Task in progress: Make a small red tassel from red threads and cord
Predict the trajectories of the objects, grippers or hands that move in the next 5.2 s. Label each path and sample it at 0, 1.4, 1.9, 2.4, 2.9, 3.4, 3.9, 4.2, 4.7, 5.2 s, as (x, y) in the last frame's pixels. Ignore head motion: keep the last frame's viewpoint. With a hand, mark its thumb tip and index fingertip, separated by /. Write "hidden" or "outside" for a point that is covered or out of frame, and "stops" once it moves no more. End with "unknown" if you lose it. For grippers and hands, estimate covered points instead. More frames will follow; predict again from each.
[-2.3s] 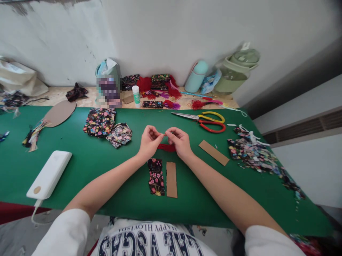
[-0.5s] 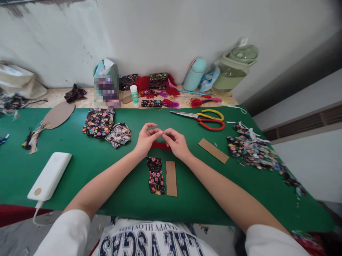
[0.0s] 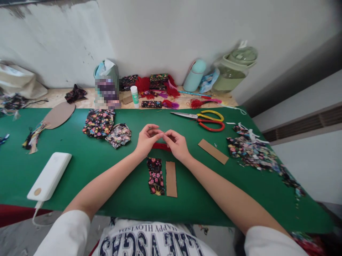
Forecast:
left hand: (165, 134)/(157, 128) (165, 134)/(157, 127) (166, 134)/(158, 128) (166, 134)/(159, 129) (166, 135)/(158, 129) (165, 137)/(156, 126) (165, 136)/(157, 128) (164, 136)/(159, 131) (165, 136)/(164, 138) (164, 135)/(163, 139)

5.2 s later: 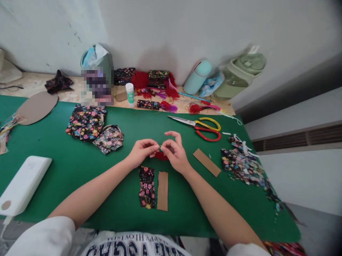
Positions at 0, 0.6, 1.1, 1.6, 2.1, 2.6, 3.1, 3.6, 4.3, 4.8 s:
left hand: (159, 146)/(157, 148) (160, 144)/(157, 146) (160, 142)/(158, 145) (159, 144)/(157, 147) (160, 150)/(158, 150) (161, 151)/(158, 151) (161, 153)/(159, 152) (161, 151)/(158, 150) (160, 148)/(158, 149) (160, 147)/(158, 147)

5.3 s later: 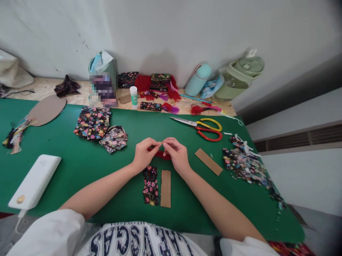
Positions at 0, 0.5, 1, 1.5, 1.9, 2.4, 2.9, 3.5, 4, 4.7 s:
red tassel cord: (162, 144) (162, 146) (162, 148) (162, 149) (162, 147) (163, 149) (164, 151) (163, 151) stops
left hand: (161, 145)/(160, 147) (161, 147)/(160, 150) (162, 148)/(160, 152) (162, 149)/(161, 153) (163, 146)/(161, 148) (165, 148)/(162, 151) (165, 151)/(162, 152) (163, 150)/(162, 151) (163, 151)/(161, 152) (162, 148)/(161, 149)
right hand: (163, 144)/(163, 144) (163, 145)/(163, 146) (164, 148)/(163, 151) (164, 148)/(163, 151) (167, 145)/(164, 143) (167, 148)/(165, 148) stops

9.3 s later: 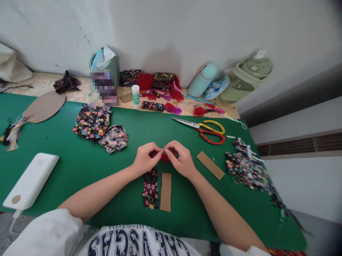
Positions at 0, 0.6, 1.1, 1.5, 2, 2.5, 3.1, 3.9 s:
right hand: (166, 149)/(165, 151) (165, 149)/(165, 151) (166, 149)/(166, 152) (167, 151)/(165, 154) (163, 155)/(164, 153) (190, 151)/(196, 151) (176, 150)/(176, 150) (168, 153)/(169, 158)

